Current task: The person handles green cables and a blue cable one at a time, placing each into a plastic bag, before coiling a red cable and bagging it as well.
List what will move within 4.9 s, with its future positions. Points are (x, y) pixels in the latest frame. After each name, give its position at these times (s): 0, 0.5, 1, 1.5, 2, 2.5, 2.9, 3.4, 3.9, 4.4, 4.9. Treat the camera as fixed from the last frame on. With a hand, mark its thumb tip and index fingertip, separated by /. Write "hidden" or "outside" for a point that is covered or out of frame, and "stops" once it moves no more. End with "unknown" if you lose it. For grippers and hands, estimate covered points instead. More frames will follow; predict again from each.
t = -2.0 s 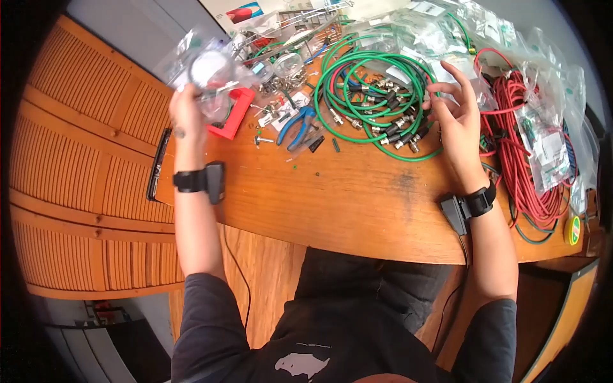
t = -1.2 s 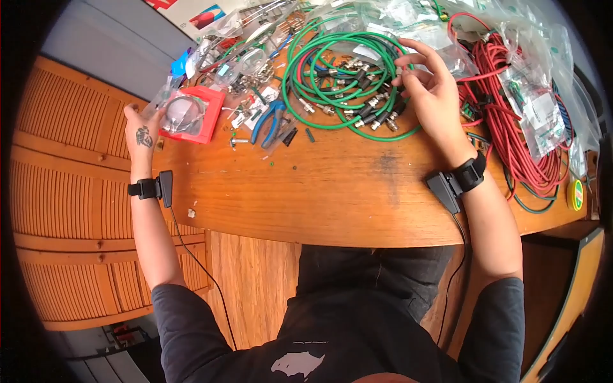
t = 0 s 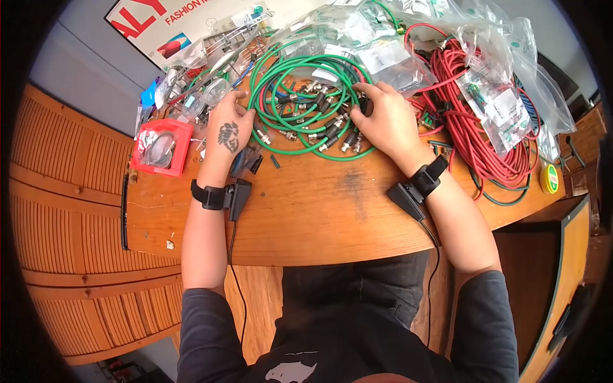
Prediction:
green cable with metal connectors: (302, 101) (295, 95) (306, 76) (314, 67) (309, 80) (313, 79) (316, 74) (322, 120) (331, 146) (330, 152) (327, 159)
left hand: (254, 110)/(245, 98) (235, 88)/(234, 82) (237, 100)/(231, 90) (282, 109)/(270, 109) (263, 106)/(277, 110) (291, 120)/(305, 113) (296, 119)/(305, 116) (240, 100)/(245, 93) (288, 116)/(295, 116) (294, 119)/(303, 112) (311, 132)/(317, 127)
right hand: (358, 108)/(362, 89) (357, 106)/(365, 94) (365, 78)/(352, 87) (351, 91)/(343, 90) (334, 106)/(333, 82) (333, 112)/(324, 113) (345, 97)/(328, 106) (369, 75)/(359, 64) (325, 123)/(320, 110) (318, 128)/(313, 114) (322, 128)/(331, 118)

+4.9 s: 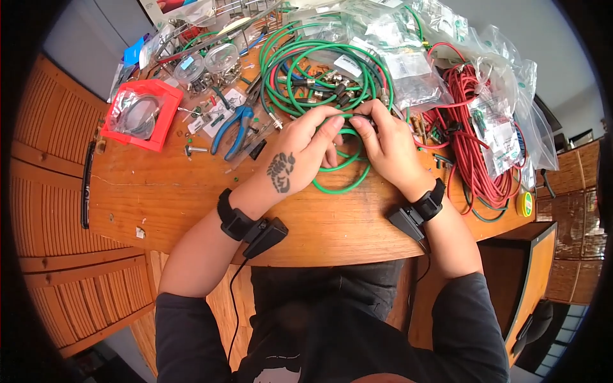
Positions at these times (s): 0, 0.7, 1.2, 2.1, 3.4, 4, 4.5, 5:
green cable with metal connectors: (341, 156) (342, 144) (362, 131) (351, 122) (328, 107) (338, 104) stops
left hand: (340, 126)/(342, 122) (316, 106)/(325, 105) (331, 147)/(340, 127) (340, 127)/(333, 117) (311, 98)/(305, 105) (321, 105)/(325, 100) (325, 113)/(332, 109) (323, 110)/(329, 110)
right hand: (350, 124)/(358, 115) (359, 113)/(362, 113) (374, 102)/(378, 103) (379, 99)/(374, 102) (361, 115)/(350, 103) (365, 118)/(351, 96) (365, 114)/(352, 93) (358, 116)/(354, 101)

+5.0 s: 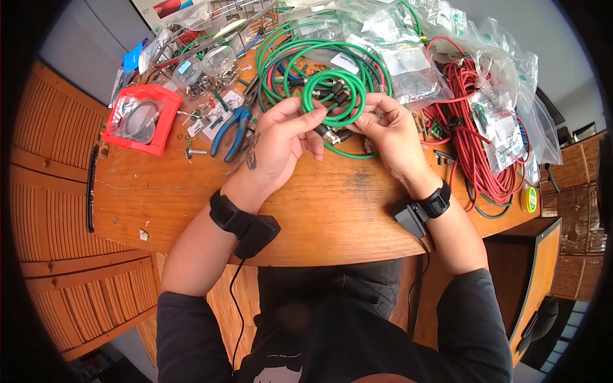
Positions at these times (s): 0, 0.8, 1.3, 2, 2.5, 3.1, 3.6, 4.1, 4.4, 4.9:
green cable with metal connectors: (334, 100) (335, 98) (320, 85) (309, 80) (286, 59) (320, 105) (324, 117) (333, 124) (337, 113) (341, 114)
clear plastic bag with label: (413, 74) (413, 74) (413, 74) (416, 63) (366, 101) (337, 147) (340, 139) (343, 137) (347, 123) (343, 127)
left hand: (318, 109)/(325, 109) (323, 111)/(323, 107) (304, 98)/(306, 89) (296, 92)/(282, 76) (266, 75)/(260, 59) (310, 107)/(298, 91) (314, 119)/(306, 102) (324, 124)/(321, 102) (326, 115)/(318, 91) (322, 113)/(316, 94)
right hand: (355, 114)/(351, 99) (364, 111)/(353, 98) (372, 101)/(367, 95) (431, 73)/(439, 67) (416, 83)/(414, 75) (365, 132)/(350, 122) (365, 123)/(366, 115) (358, 116)/(355, 105) (362, 105)/(368, 74) (373, 98)/(356, 78)

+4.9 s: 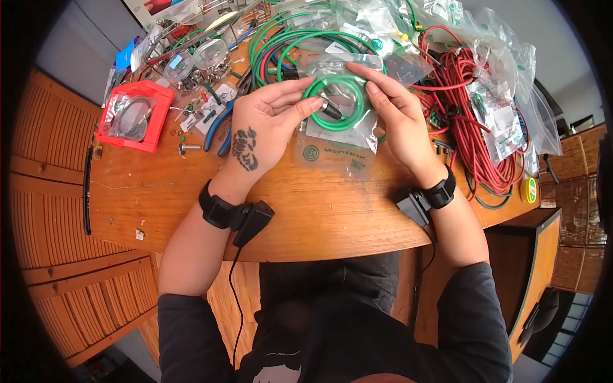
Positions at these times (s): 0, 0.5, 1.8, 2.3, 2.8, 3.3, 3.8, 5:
green cable with metal connectors: (336, 102) (342, 116) (341, 118) (350, 126) (353, 126) (349, 129) (355, 125) (358, 116)
clear plastic bag with label: (338, 116) (341, 129) (336, 136) (347, 140) (351, 149) (353, 150) (359, 147) (362, 138)
left hand: (317, 102)/(310, 83) (322, 110)/(316, 96) (320, 111)/(317, 95) (322, 113)/(322, 100) (328, 112)/(333, 94) (329, 125)/(330, 117) (330, 118)/(330, 107) (320, 145)/(321, 139)
right hand: (369, 85)/(351, 66) (347, 108)/(337, 82) (322, 142)/(327, 83) (330, 132)/(332, 90) (334, 127)/(338, 94) (332, 154)/(335, 115) (338, 143)/(343, 102) (338, 131)/(341, 100)

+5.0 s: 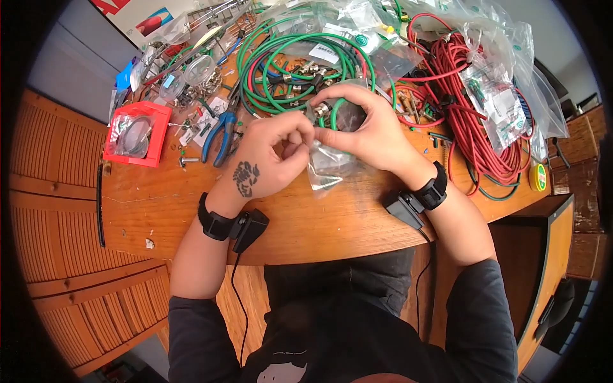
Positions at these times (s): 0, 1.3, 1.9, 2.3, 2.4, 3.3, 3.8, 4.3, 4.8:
green cable with metal connectors: (338, 117) (323, 132) (319, 142) (316, 118) (312, 114) (309, 145) (103, 129) (126, 129) (142, 134)
clear plastic bag with label: (337, 139) (322, 130) (318, 139) (313, 109) (312, 104) (307, 146) (101, 127) (127, 129) (142, 134)
left hand: (304, 149)/(304, 144) (286, 106)/(271, 75) (298, 114)/(290, 92) (305, 116)/(299, 99) (300, 109)/(293, 95) (294, 111)/(291, 98) (87, 124)/(86, 123) (99, 131)/(96, 130) (136, 132)/(134, 122)
right hand: (319, 134)/(319, 103) (330, 102)/(319, 91) (325, 111)/(313, 99) (345, 84)/(347, 44) (339, 92)/(352, 45) (318, 125)/(309, 93) (335, 109)/(321, 77) (338, 107)/(324, 76) (341, 101)/(329, 74)

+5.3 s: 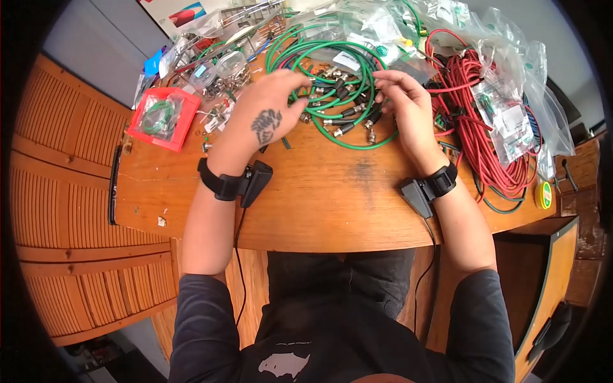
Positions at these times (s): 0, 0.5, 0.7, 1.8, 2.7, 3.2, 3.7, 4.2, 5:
green cable with metal connectors: (331, 79) (320, 72) (314, 58) (343, 65) (351, 70) (339, 95) (341, 125) (339, 144) (341, 121)
left hand: (308, 98)/(306, 82) (284, 81)/(269, 59) (268, 70)/(258, 48) (330, 107)/(335, 90) (302, 84)/(285, 69) (294, 78)/(292, 65) (329, 102)/(332, 91) (339, 122)/(338, 115) (314, 88)/(322, 95)
right hand: (386, 87)/(374, 76) (395, 86)/(388, 72) (382, 83)/(389, 66) (363, 92)/(357, 90) (391, 80)/(376, 60) (374, 83)/(371, 65) (373, 82)/(352, 86) (340, 123)/(334, 112) (359, 94)/(356, 89)

